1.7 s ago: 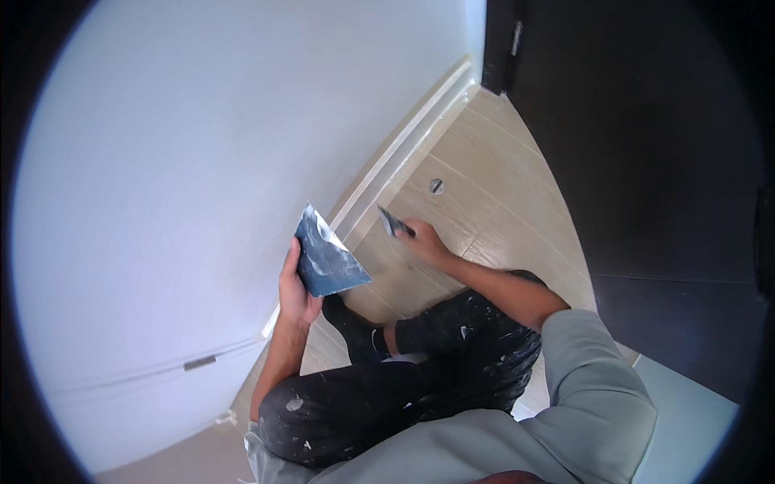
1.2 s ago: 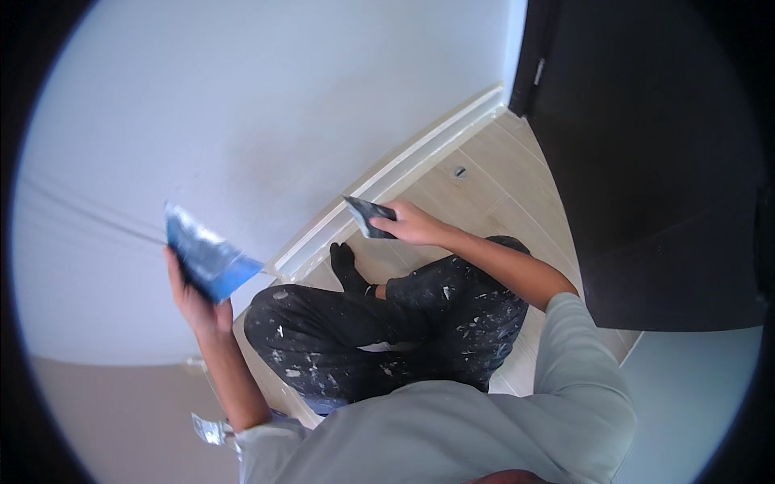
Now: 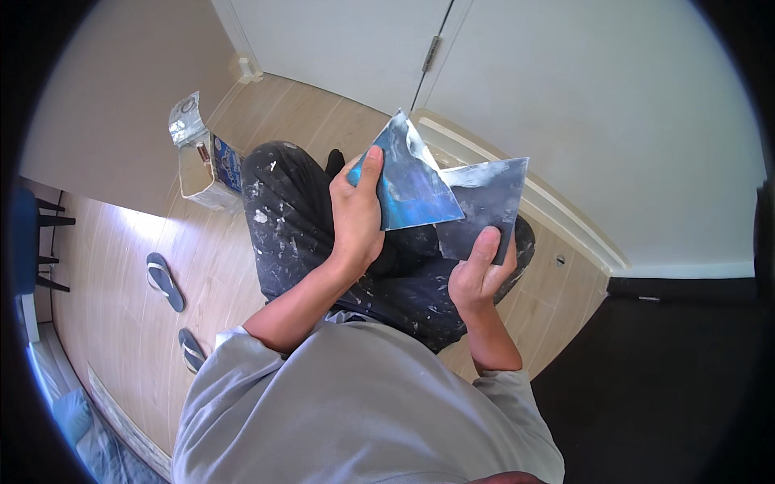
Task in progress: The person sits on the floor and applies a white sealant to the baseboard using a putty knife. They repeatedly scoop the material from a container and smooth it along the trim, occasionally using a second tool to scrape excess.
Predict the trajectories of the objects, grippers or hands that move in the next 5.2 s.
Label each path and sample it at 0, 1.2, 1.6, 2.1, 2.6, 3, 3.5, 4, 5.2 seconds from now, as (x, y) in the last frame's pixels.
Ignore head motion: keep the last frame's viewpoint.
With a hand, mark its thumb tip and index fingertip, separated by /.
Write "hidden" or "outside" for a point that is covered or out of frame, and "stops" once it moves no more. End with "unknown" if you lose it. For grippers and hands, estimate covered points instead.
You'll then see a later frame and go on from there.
blue metal scraper blade: (408, 184) (396, 154) (357, 133) (380, 138) (369, 168) (265, 140) (200, 183) (205, 235) (217, 219)
dark gray scraper blade: (484, 206) (437, 200) (456, 157) (434, 156) (424, 137) (299, 104) (215, 162) (197, 161) (393, 148)
left hand: (373, 151)/(393, 160) (370, 123)/(391, 133) (318, 116)/(343, 120) (365, 127)/(370, 148) (354, 152)/(346, 177) (233, 141)/(253, 134) (179, 185)/(193, 180) (184, 242)/(193, 234) (199, 207)/(211, 202)
right hand: (490, 229)/(480, 201) (419, 193)/(424, 210) (478, 160)/(468, 160) (439, 156)/(449, 156) (437, 137)/(440, 134) (304, 120)/(303, 111) (236, 167)/(216, 163) (196, 149)/(199, 144) (416, 141)/(402, 134)

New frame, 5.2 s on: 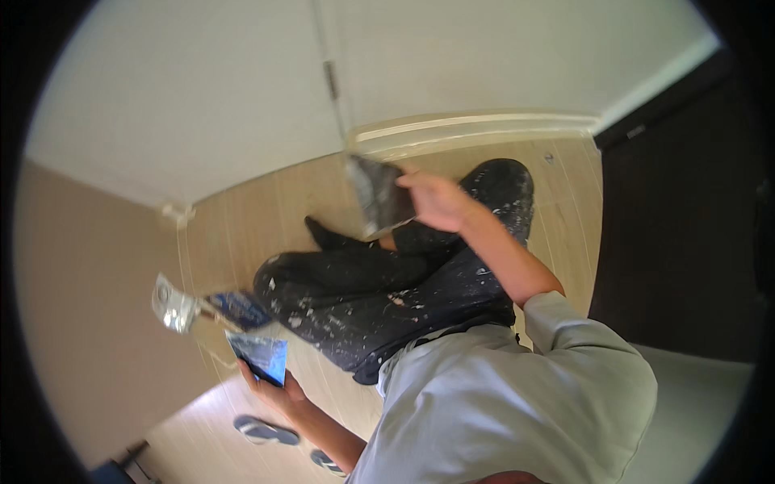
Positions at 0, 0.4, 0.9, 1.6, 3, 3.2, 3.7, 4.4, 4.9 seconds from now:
blue metal scraper blade: (260, 357) (258, 307) (250, 313) (247, 314) (250, 315) stops
dark gray scraper blade: (380, 195) (548, 162) (529, 148) (530, 145) (527, 148) (527, 150) (529, 148) (526, 146) (511, 145)
left hand: (238, 362)/(241, 347) (240, 311)/(245, 303) (233, 313)/(237, 305) (233, 315)/(235, 308) (235, 316)/(240, 310) (234, 317)/(238, 311) (235, 318)/(240, 310) stops
right hand: (401, 176)/(376, 173) (555, 165)/(558, 157) (534, 147)/(540, 153) (536, 145)/(544, 148) (534, 145)/(540, 145) (534, 145)/(539, 146) (535, 145)/(541, 144) (532, 141)/(537, 140) (516, 141)/(522, 137)

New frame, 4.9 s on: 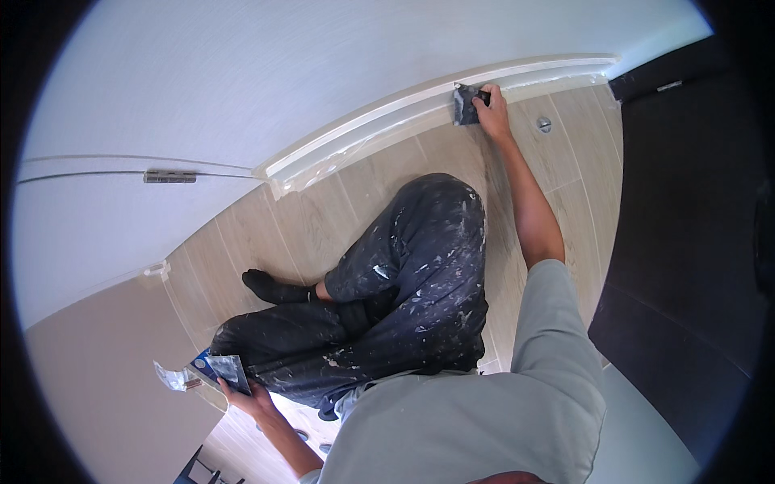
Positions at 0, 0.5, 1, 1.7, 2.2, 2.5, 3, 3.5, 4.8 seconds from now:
blue metal scraper blade: (229, 371) (233, 372) (238, 372) (243, 373) (243, 373) (244, 374) (246, 373) (248, 374) (201, 391)
dark gray scraper blade: (469, 104) (444, 115) (420, 124) (405, 131) (390, 135) (378, 140) (358, 148) (335, 157) (196, 395)
left hand: (218, 379)/(220, 368) (220, 380)/(223, 370) (224, 380)/(226, 369) (227, 382)/(230, 370) (228, 382)/(232, 371) (229, 383)/(232, 371) (230, 383)/(233, 371) (230, 383)/(233, 372) (202, 410)/(198, 396)
right hand: (475, 99)/(483, 91) (450, 109)/(457, 101) (425, 116)/(431, 108) (410, 124)/(411, 121) (396, 128)/(394, 126) (384, 133)/(384, 129) (362, 141)/(363, 139) (336, 150)/(337, 147) (184, 393)/(194, 384)

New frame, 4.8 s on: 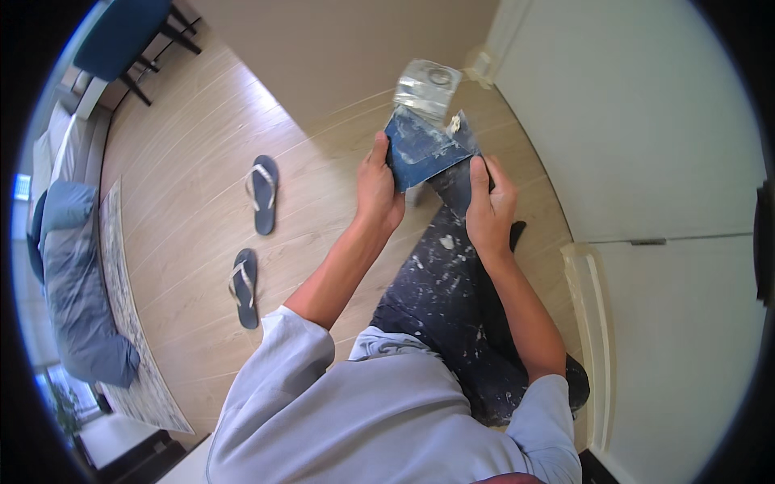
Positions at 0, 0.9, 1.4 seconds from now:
blue metal scraper blade: (420, 149) (357, 162) (551, 243)
dark gray scraper blade: (458, 169) (434, 144) (571, 281)
left hand: (380, 136)/(403, 135) (331, 137)/(347, 141) (564, 191)/(564, 200)
right hand: (479, 161)/(471, 170) (426, 119)/(430, 122) (604, 284)/(591, 267)

